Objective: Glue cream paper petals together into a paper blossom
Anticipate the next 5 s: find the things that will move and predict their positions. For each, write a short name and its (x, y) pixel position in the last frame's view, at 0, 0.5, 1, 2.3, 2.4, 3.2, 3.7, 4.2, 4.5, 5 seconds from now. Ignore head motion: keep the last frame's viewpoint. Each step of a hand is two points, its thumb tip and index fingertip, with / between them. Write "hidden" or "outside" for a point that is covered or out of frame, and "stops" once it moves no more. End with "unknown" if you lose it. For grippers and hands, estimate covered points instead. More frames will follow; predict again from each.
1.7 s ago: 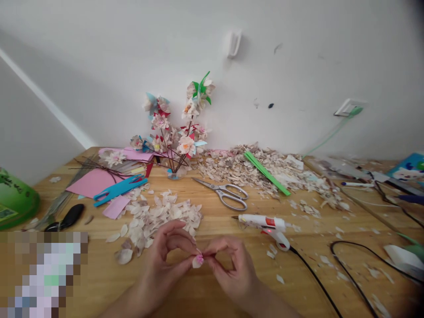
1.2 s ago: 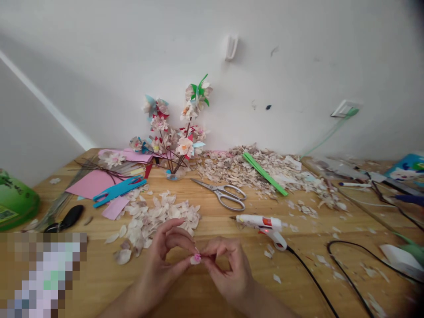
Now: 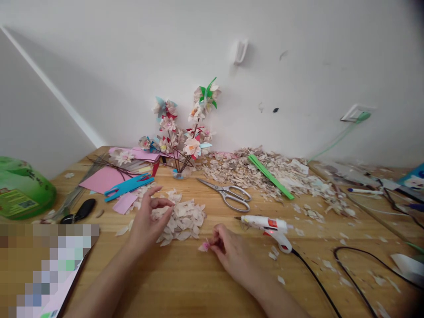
small pink and cream paper blossom: (205, 246) (201, 249) (194, 258) stops
white hot glue gun: (270, 226) (270, 226) (270, 226) (270, 226) (270, 226) (270, 226) (270, 226) (270, 226) (270, 226) (263, 220)
cream paper petal: hidden hidden hidden (200, 223) (200, 223) (199, 231) (200, 235) (201, 235) (197, 231) (195, 227)
left hand: (172, 208)/(163, 188) (180, 225)/(182, 198) (181, 226)/(184, 201) (197, 224)/(191, 207) (197, 225)/(192, 208) (196, 228)/(187, 211) (201, 234)/(192, 217) (201, 233)/(192, 217) (197, 231)/(193, 213) (195, 228)/(191, 214)
right hand: (216, 245)/(213, 242) (213, 249)/(206, 243) (215, 257)/(199, 243) (207, 227)/(213, 219) (208, 226)/(214, 218) (203, 235)/(209, 222) (203, 236)/(209, 222) (205, 235)/(212, 221) (218, 245)/(219, 228) (269, 243)/(281, 238)

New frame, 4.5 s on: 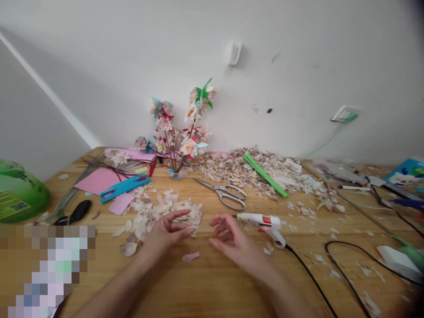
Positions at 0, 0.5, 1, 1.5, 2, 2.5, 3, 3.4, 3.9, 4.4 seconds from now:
white hot glue gun: (264, 223) (258, 217) (253, 213) (239, 230) stops
cream paper petal: (194, 230) (192, 226) (191, 224) stops
left hand: (194, 229)/(190, 212) (192, 226)/(187, 214) (191, 223)/(182, 213) (187, 219)/(177, 214) (187, 219)/(178, 214) (189, 220)/(179, 215) stops
right hand: (214, 242)/(215, 226) (264, 239)/(275, 235) (244, 219)/(243, 214) (224, 238)/(226, 235) (223, 236)/(228, 231) (224, 236)/(228, 234) (225, 235)/(230, 232) (226, 237)/(228, 239) (227, 237)/(230, 241) (228, 234)/(231, 237)

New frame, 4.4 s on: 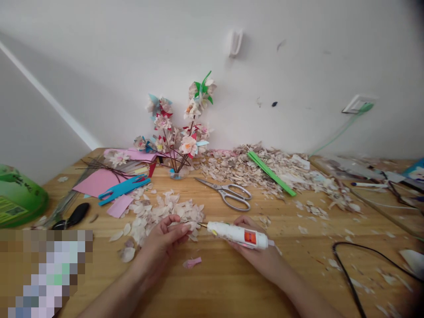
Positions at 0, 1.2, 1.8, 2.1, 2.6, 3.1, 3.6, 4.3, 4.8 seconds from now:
small pink and cream paper blossom: (191, 262) (191, 262) (190, 263) (198, 257) (199, 275) (198, 282) (198, 281) (208, 241) (209, 239)
white hot glue gun: (241, 236) (244, 216) stops
cream paper petal: (193, 225) (182, 221) (185, 224) (186, 223) (197, 255) (199, 274) hidden hidden hidden
left hand: (190, 225)/(179, 220) (182, 219)/(171, 213) (185, 223)/(174, 217) (187, 225)/(177, 218) (190, 255)/(196, 237) (197, 271)/(205, 256) (195, 274)/(206, 248) (196, 256)/(202, 223) (192, 261)/(203, 224)
right hand: (231, 238)/(234, 241) (204, 269)/(194, 246) (206, 265)/(193, 259) (204, 254)/(206, 230) (214, 262)/(206, 264) (212, 267)/(209, 272) (213, 267)/(210, 270) (206, 253)/(228, 233) (210, 250)/(230, 233)

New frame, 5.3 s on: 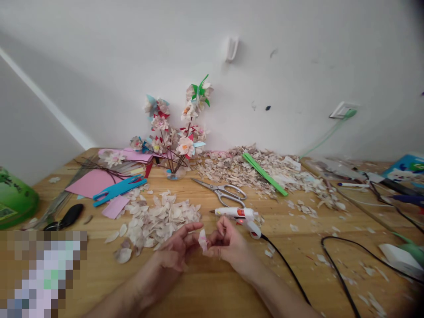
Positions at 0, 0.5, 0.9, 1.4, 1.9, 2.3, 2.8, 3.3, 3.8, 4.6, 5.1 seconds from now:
small pink and cream paper blossom: (203, 240) (206, 236) (209, 231) (209, 227) (209, 227) (207, 231) (195, 255) stops
left hand: (178, 274)/(202, 225) (178, 268)/(199, 218) (185, 260)/(198, 215) (184, 260)/(198, 215) (184, 271)/(195, 214) (174, 240)/(178, 205) (163, 216)/(158, 198) (162, 216)/(156, 199) (148, 211)/(140, 198) (153, 213)/(144, 200) (149, 208)/(139, 197)
right hand: (205, 251)/(223, 234) (208, 245)/(226, 232) (210, 241)/(229, 229) (211, 232)/(232, 229) (215, 231)/(232, 232) (214, 235)/(226, 233) (210, 252)/(206, 248) (216, 255)/(211, 247) (212, 250)/(214, 252) (178, 235)/(167, 227) (183, 218)/(178, 205)

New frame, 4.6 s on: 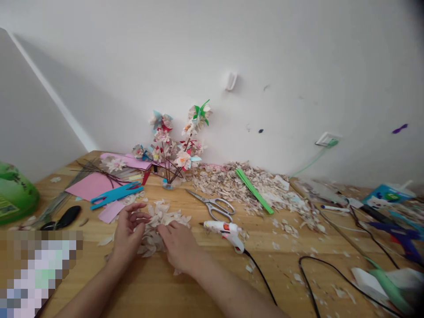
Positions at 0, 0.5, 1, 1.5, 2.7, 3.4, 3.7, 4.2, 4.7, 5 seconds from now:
cream paper petal: hidden (166, 220) (166, 222) (165, 226) (169, 234) hidden hidden hidden hidden hidden
left hand: (147, 220)/(140, 207) (144, 215)/(136, 204) (138, 216)/(130, 203) (163, 224)/(161, 213) (168, 232)/(167, 215) (135, 249)/(152, 225) (143, 231)/(154, 222) (143, 216)/(148, 209) (143, 235)/(156, 222) (143, 233)/(156, 222)
right hand: (168, 243)/(158, 235) (174, 227)/(170, 214) (157, 240)/(148, 232) (166, 228)/(175, 221) (171, 236)/(183, 223) (166, 251)/(163, 230) (175, 237)/(166, 222) (173, 219)/(171, 208) (174, 243)/(163, 222) (168, 249)/(159, 224)

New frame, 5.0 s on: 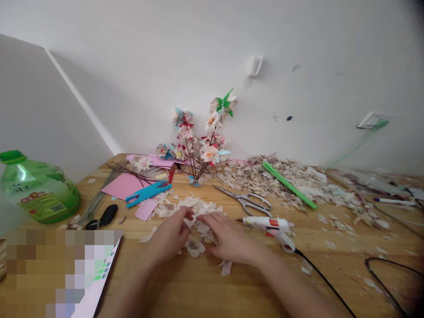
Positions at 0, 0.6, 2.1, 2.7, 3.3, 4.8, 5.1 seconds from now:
white hot glue gun: (272, 225) (272, 225) (272, 225) (272, 225) (272, 225) (281, 229) (271, 234)
pile of cream paper petals: (195, 226) (195, 224) (187, 222) stops
cream paper petal: hidden hidden hidden (190, 212) (212, 231) (219, 227) (219, 226)
left hand: (183, 229)/(194, 218) (179, 222)/(189, 211) (147, 205)/(140, 197) (170, 201)/(164, 195) (216, 234)/(209, 222) (219, 226)/(207, 214) (218, 225)/(206, 213)
right hand: (211, 247)/(197, 221) (216, 240)/(202, 223) (191, 226)/(182, 220) (191, 230)/(187, 213) (221, 249)/(219, 227) (265, 237)/(258, 231) (259, 244)/(254, 243)

